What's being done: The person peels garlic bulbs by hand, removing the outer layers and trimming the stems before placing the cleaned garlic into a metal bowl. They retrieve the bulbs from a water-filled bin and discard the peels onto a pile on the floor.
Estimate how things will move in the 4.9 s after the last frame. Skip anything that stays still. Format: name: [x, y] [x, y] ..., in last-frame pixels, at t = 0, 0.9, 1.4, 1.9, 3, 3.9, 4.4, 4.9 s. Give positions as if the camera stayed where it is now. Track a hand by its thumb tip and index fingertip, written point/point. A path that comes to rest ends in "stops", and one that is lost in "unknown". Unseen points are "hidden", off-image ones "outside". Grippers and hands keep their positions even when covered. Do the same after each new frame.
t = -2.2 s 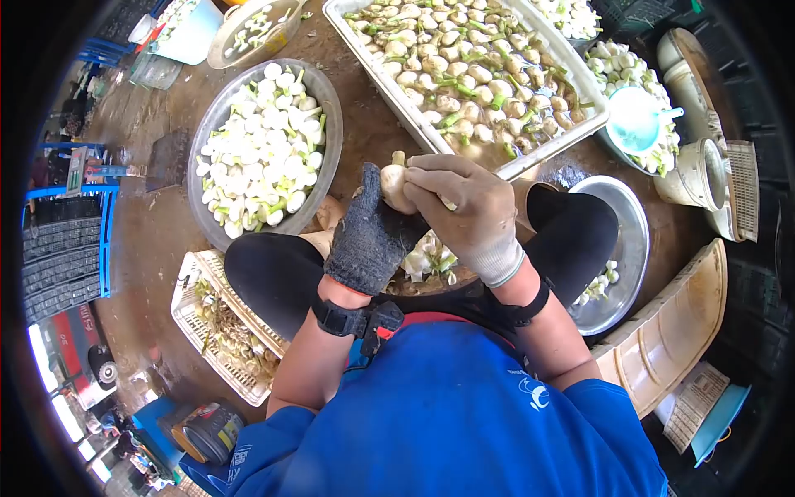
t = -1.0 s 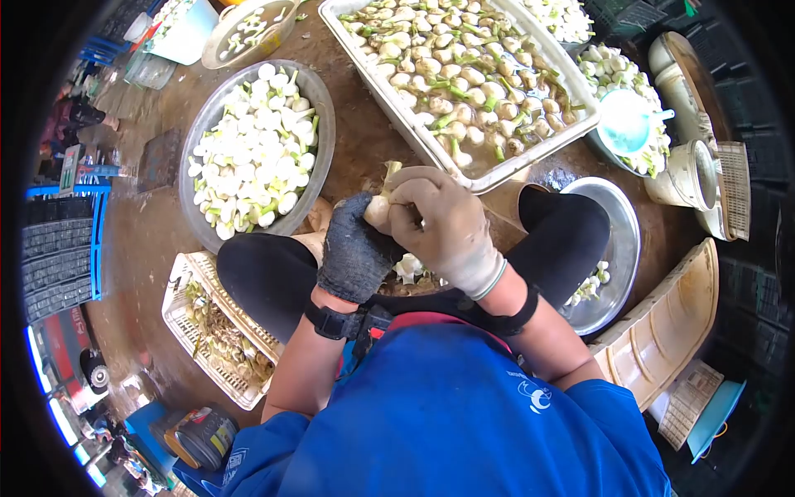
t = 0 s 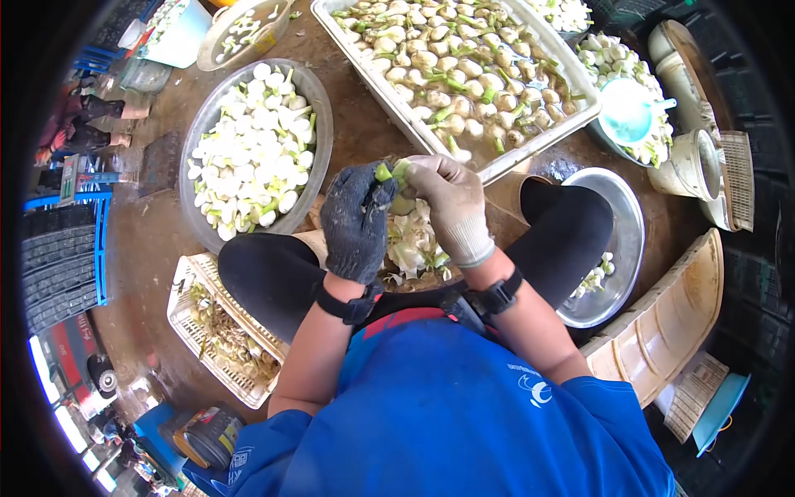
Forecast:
garlic bulb with green stem: [390, 181] [423, 201] [630, 192] hidden hidden hidden hidden hidden
garlic bulb with green stem: [460, 154] [460, 154] [460, 154] [477, 154] [384, 211] [406, 206] [634, 178] hidden
left hand: [383, 185]/[382, 170] [397, 191]/[400, 189] [446, 180]/[444, 164] [489, 147]/[483, 157] [372, 183]/[403, 176] [381, 167]/[394, 155] [441, 205]/[445, 183] [462, 149]/[457, 136]
right hand: [413, 170]/[403, 174] [423, 199]/[418, 180] [645, 187]/[648, 179] [552, 178]/[555, 166] [462, 109]/[468, 104] [400, 246]/[402, 195] [614, 155]/[614, 146] [640, 215]/[641, 211]

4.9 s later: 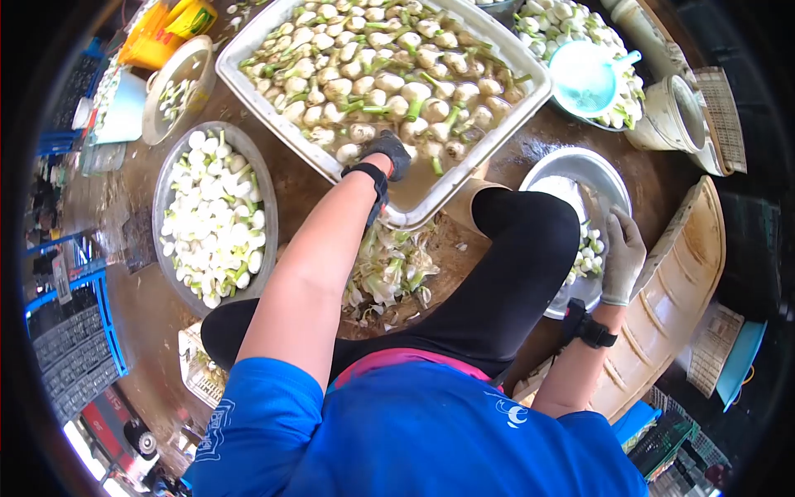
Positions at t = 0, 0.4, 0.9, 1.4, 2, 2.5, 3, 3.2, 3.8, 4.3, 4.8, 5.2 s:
brownish garlic bulb with green stem: [386, 133] [381, 162] [312, 255] [300, 293] [309, 293] [318, 313] [293, 307] [316, 300] [305, 263] [313, 261] [465, 120] [331, 254]
left hand: [401, 176]/[394, 161] [395, 161]/[398, 151] [295, 246]/[315, 229] [258, 284]/[288, 269] [317, 315]/[305, 293] [307, 319]/[300, 310] [306, 265]/[308, 257] [327, 277]/[323, 258] [306, 280]/[290, 265] [301, 272]/[292, 263] [241, 286]/[241, 270] [349, 310]/[321, 253]
right hand: [611, 218]/[612, 209] [460, 204]/[459, 191] [325, 268]/[318, 260] [350, 207]/[356, 196] [315, 295]/[312, 292] [309, 313]/[307, 303] [304, 314]/[305, 306] [317, 292]/[317, 282] [314, 267]/[309, 258] [315, 254]/[311, 253] [440, 170]/[442, 152] [348, 261]/[345, 254]

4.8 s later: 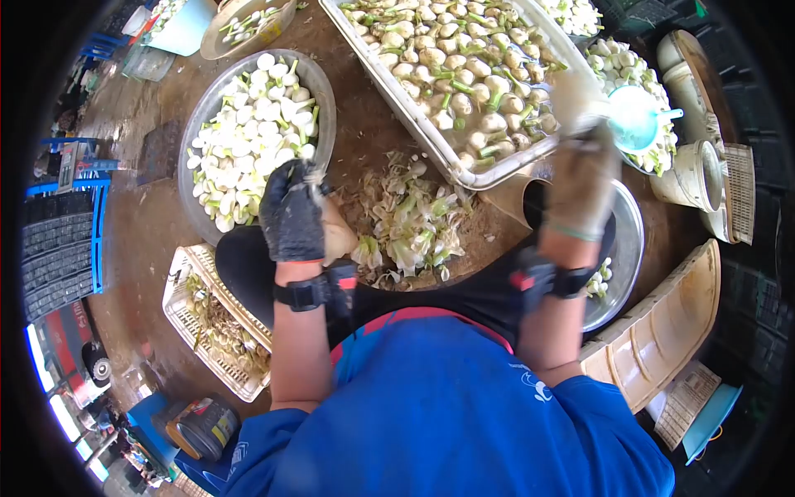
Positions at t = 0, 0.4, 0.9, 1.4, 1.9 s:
brownish garlic bulb with green stem: [575, 102] [439, 165] [422, 213] [448, 154] [387, 197]
left hand: [310, 181]/[316, 165] [440, 223]/[421, 166] [442, 244]/[426, 193] [433, 235]/[413, 172] [344, 171]/[401, 176]
right hand: [557, 126]/[558, 116] [465, 170]/[462, 164] [460, 204]/[457, 204] [475, 136]/[473, 128] [429, 226]/[426, 226]

